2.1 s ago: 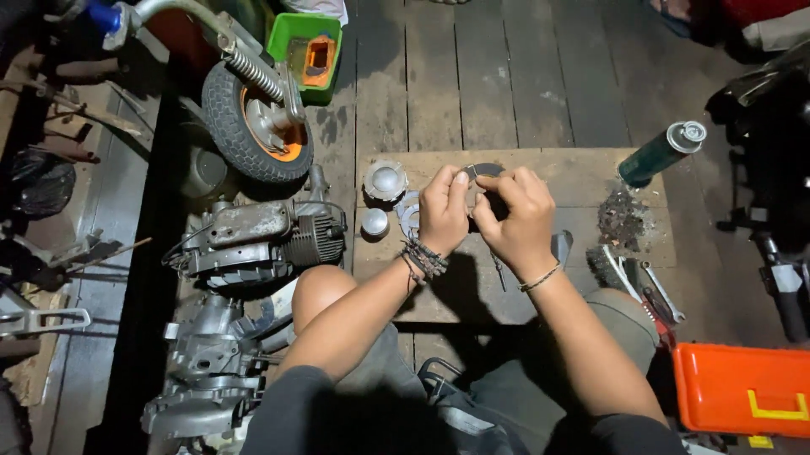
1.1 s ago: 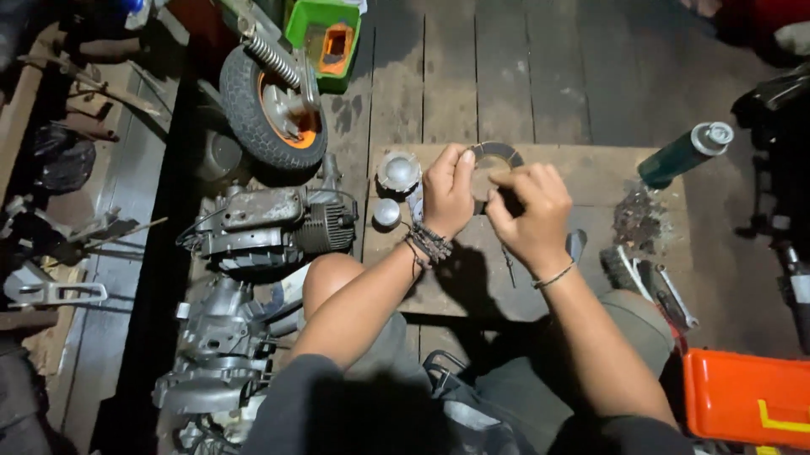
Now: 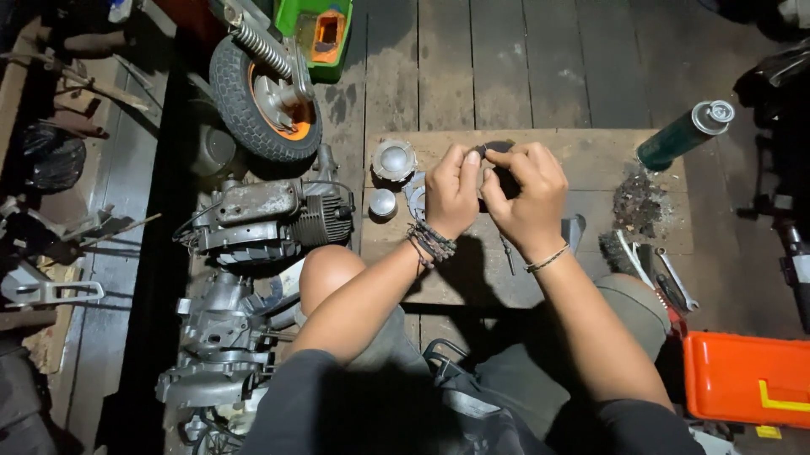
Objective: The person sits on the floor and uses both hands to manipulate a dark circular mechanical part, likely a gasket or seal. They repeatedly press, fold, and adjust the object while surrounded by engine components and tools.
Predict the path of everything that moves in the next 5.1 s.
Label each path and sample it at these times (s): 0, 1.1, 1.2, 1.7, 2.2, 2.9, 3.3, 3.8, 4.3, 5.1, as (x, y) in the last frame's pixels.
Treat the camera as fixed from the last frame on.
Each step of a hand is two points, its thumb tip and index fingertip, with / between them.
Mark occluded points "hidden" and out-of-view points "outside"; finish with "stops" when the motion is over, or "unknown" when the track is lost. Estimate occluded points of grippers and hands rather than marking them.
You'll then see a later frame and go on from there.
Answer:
dark segmented clutch friction plate: (491, 173) (491, 164) (491, 165) (490, 168) (483, 164) (489, 169) (487, 167) (483, 164) (487, 171) (477, 160)
left hand: (470, 152)/(481, 168) (461, 146)/(476, 161) (463, 148)/(477, 162) (462, 152)/(476, 165) (452, 144)/(466, 157) (464, 152)/(476, 163) (461, 152)/(475, 162) (451, 144)/(465, 157) (461, 152)/(475, 167) (445, 138)/(460, 152)
right hand: (492, 168)/(486, 157) (486, 170)/(481, 160) (486, 170)/(483, 160) (487, 169)/(483, 158) (489, 165)/(485, 153) (480, 165)/(479, 155) (479, 164)/(474, 152) (486, 172)/(481, 161) (484, 166)/(480, 157) (522, 148)/(519, 135)

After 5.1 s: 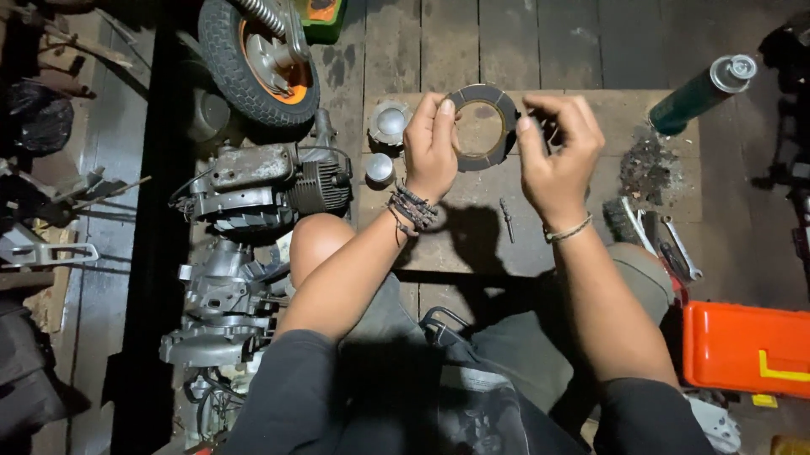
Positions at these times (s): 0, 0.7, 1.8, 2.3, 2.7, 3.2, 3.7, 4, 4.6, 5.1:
dark segmented clutch friction plate: (478, 128) (478, 157) (501, 204) (481, 183) (469, 178) (467, 177) (477, 179) stops
dark brown clutch friction plate: hidden (429, 164) (429, 164) (429, 164) (429, 164) (433, 175) (436, 179) (442, 180) (440, 173) (500, 107)
left hand: (443, 103)/(461, 119) (450, 127)/(451, 100) (412, 132)/(388, 100) (427, 167)/(411, 149) (430, 164)/(415, 147) (417, 163)/(416, 154) (426, 170)/(418, 150) (427, 175)/(419, 152) (441, 154)/(435, 161) (472, 109)/(483, 95)
right hand: (527, 113)/(524, 99) (542, 139)/(538, 135) (530, 146)/(527, 142) (519, 170)/(521, 172) (510, 173)/(513, 175) (508, 175)/(513, 178) (500, 175)/(505, 175) (498, 173)/(501, 174) (491, 165)/(495, 165) (549, 86)/(565, 65)

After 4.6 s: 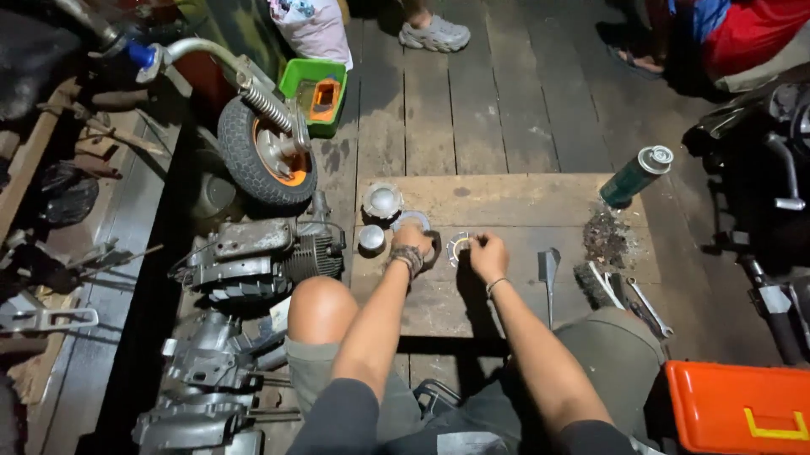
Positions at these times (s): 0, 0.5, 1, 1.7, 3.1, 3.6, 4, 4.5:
dark brown clutch friction plate: (425, 249) (476, 194) (483, 209) (482, 220) (477, 226) (475, 227) (479, 229) (488, 236)
small thin metal scraper blade: hidden hidden (530, 180) hidden hidden hidden hidden (473, 211)
left hand: (427, 232)/(422, 238) (454, 196)/(462, 186) (459, 211)/(462, 198) (457, 221)/(459, 208) (445, 203)/(461, 210) (446, 204)/(460, 212) (446, 203)/(461, 214) (457, 211)/(470, 215)
right hand: (471, 241)/(475, 241) (512, 180)/(522, 166) (529, 183)/(535, 179) (507, 195)/(506, 197) (476, 226)/(470, 217) (472, 226)/(466, 218) (479, 225)/(473, 214) (480, 228)/(475, 218)

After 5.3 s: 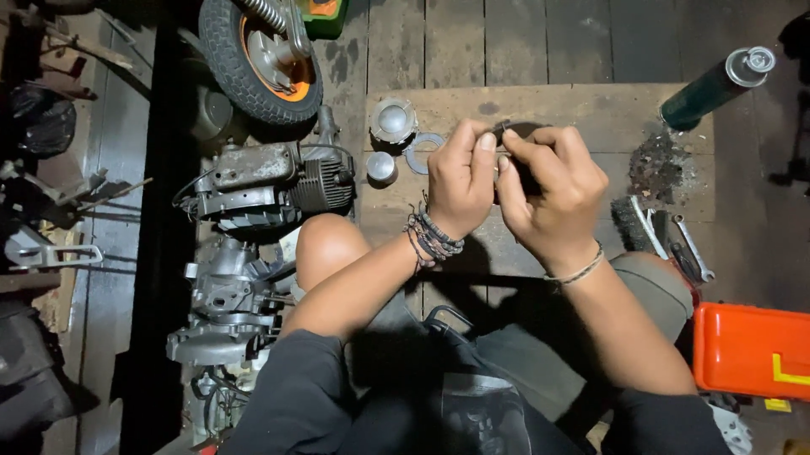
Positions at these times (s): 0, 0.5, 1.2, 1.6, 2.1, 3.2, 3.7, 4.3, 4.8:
left hand: (483, 136)/(500, 147) (469, 126)/(491, 134) (475, 134)/(496, 148) (475, 131)/(497, 143) (483, 139)/(500, 151) (478, 128)/(493, 142) (473, 128)/(488, 140) stops

